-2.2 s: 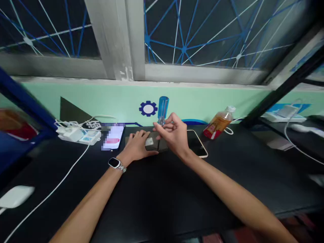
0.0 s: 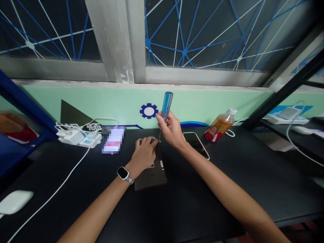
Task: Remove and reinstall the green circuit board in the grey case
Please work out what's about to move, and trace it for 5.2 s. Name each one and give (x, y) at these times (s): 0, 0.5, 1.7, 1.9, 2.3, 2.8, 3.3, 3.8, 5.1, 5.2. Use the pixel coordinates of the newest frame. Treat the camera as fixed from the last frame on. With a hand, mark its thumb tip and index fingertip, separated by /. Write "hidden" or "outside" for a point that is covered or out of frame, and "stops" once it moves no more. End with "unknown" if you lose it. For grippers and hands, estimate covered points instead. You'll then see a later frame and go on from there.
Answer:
right hand: (157, 117)/(158, 117) (157, 118)/(157, 118) (155, 121)/(158, 118) (159, 119)/(162, 121) (156, 125)/(162, 127) (156, 130)/(159, 129) (157, 130)/(155, 128) (159, 129)/(158, 132) (158, 131)/(156, 132) (157, 133)/(156, 131)

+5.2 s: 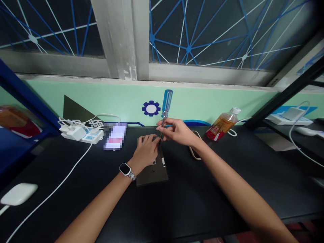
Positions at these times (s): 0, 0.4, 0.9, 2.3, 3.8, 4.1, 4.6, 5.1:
blue-handled screwdriver: (165, 113) (166, 113) (165, 113) (171, 111) (187, 140) (190, 137) (189, 136) (184, 147)
left hand: (156, 145)/(160, 142) (156, 145)/(161, 141) (156, 145)/(161, 141) (155, 143)/(162, 138) (157, 147)/(158, 147) (148, 143)/(150, 143) (127, 144)/(128, 147) (149, 148)/(150, 137)
right hand: (159, 130)/(158, 128) (161, 129)/(158, 130) (160, 130)/(161, 131) (165, 123)/(161, 123) (178, 141)/(183, 141) (182, 139)/(186, 139) (180, 140)/(183, 140) (176, 144)/(180, 150)

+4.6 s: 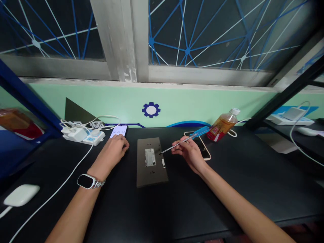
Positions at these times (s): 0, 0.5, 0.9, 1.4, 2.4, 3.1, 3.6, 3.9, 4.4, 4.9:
blue-handled screwdriver: (188, 138) (183, 149) (182, 149) (178, 141) stops
grey case base with green circuit board: (151, 161) (153, 161) (155, 161) (155, 160) (146, 164) (147, 163) (147, 163) (151, 158) (159, 163) (158, 165)
grey metal case cover: hidden hidden hidden hidden (162, 158) (163, 158) (163, 159) (173, 152) (183, 144) (151, 131)
left hand: (127, 145)/(128, 148) (149, 149)/(150, 138) (145, 145)/(142, 142) (146, 146)/(142, 156) (148, 142)/(151, 152) (149, 143)/(152, 152) (151, 144)/(153, 153) (145, 141)/(147, 151) (152, 146)/(148, 158) (148, 149)/(142, 161)
right hand: (179, 141)/(183, 141) (176, 145)/(180, 151) (182, 150)/(185, 153) (162, 161)/(165, 158) (174, 147)/(171, 146) (172, 148)/(172, 151) (168, 153)/(171, 154) (178, 144)/(179, 145) (178, 140)/(178, 137) (157, 133)/(153, 131)

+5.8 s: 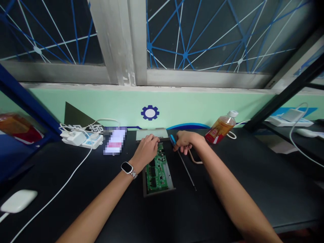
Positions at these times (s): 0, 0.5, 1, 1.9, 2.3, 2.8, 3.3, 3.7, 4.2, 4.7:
blue-handled screwdriver: (180, 155) (171, 131) (159, 120) (158, 122) (155, 122) (158, 123) stops
left hand: (157, 143)/(160, 143) (153, 145)/(158, 144) (150, 149)/(157, 146) stops
right hand: (174, 152)/(179, 150) (166, 126)/(168, 121) (156, 120)/(161, 108) (157, 124)/(159, 119) (153, 126)/(160, 123) (159, 125)/(160, 125) (153, 121)/(163, 125) (154, 123)/(161, 125) (153, 126)/(156, 125) (153, 125)/(163, 123)

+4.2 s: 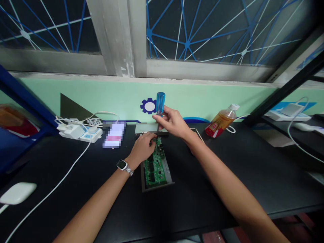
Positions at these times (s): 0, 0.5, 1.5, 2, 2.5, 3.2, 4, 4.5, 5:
left hand: (152, 141)/(158, 139) (152, 141)/(158, 138) (158, 136)/(162, 131) (160, 134)/(160, 134) stops
right hand: (153, 118)/(157, 117) (153, 117)/(163, 116) (158, 118)/(157, 120) (157, 126)/(158, 127) (154, 128)/(153, 129) (156, 129)/(153, 128) (155, 129)/(154, 126) (158, 126)/(159, 125) (153, 131)/(154, 131)

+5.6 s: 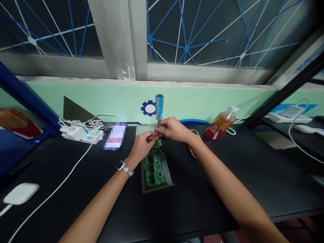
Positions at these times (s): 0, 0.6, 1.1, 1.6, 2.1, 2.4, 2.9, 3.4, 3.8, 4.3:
blue-handled screwdriver: (158, 116) (187, 132) (182, 138) (182, 139) (183, 138) (183, 138) (187, 140) (191, 138) (185, 140) (182, 137)
left hand: (159, 138)/(160, 137) (149, 147)/(151, 144) (150, 151)/(151, 148) (151, 150)/(152, 149) (149, 150)/(150, 150) (150, 149)/(151, 149) (150, 149)/(151, 149) (134, 141)/(135, 142) (130, 149)/(131, 151) (143, 151)/(147, 141)
right hand: (157, 130)/(158, 134) (176, 136)/(176, 134) (172, 142)/(175, 140) (173, 141)/(175, 141) (173, 141)/(176, 141) (174, 140)/(176, 140) (176, 139)/(176, 143) (181, 137)/(180, 142) (172, 144)/(172, 147) (173, 142)/(173, 148)

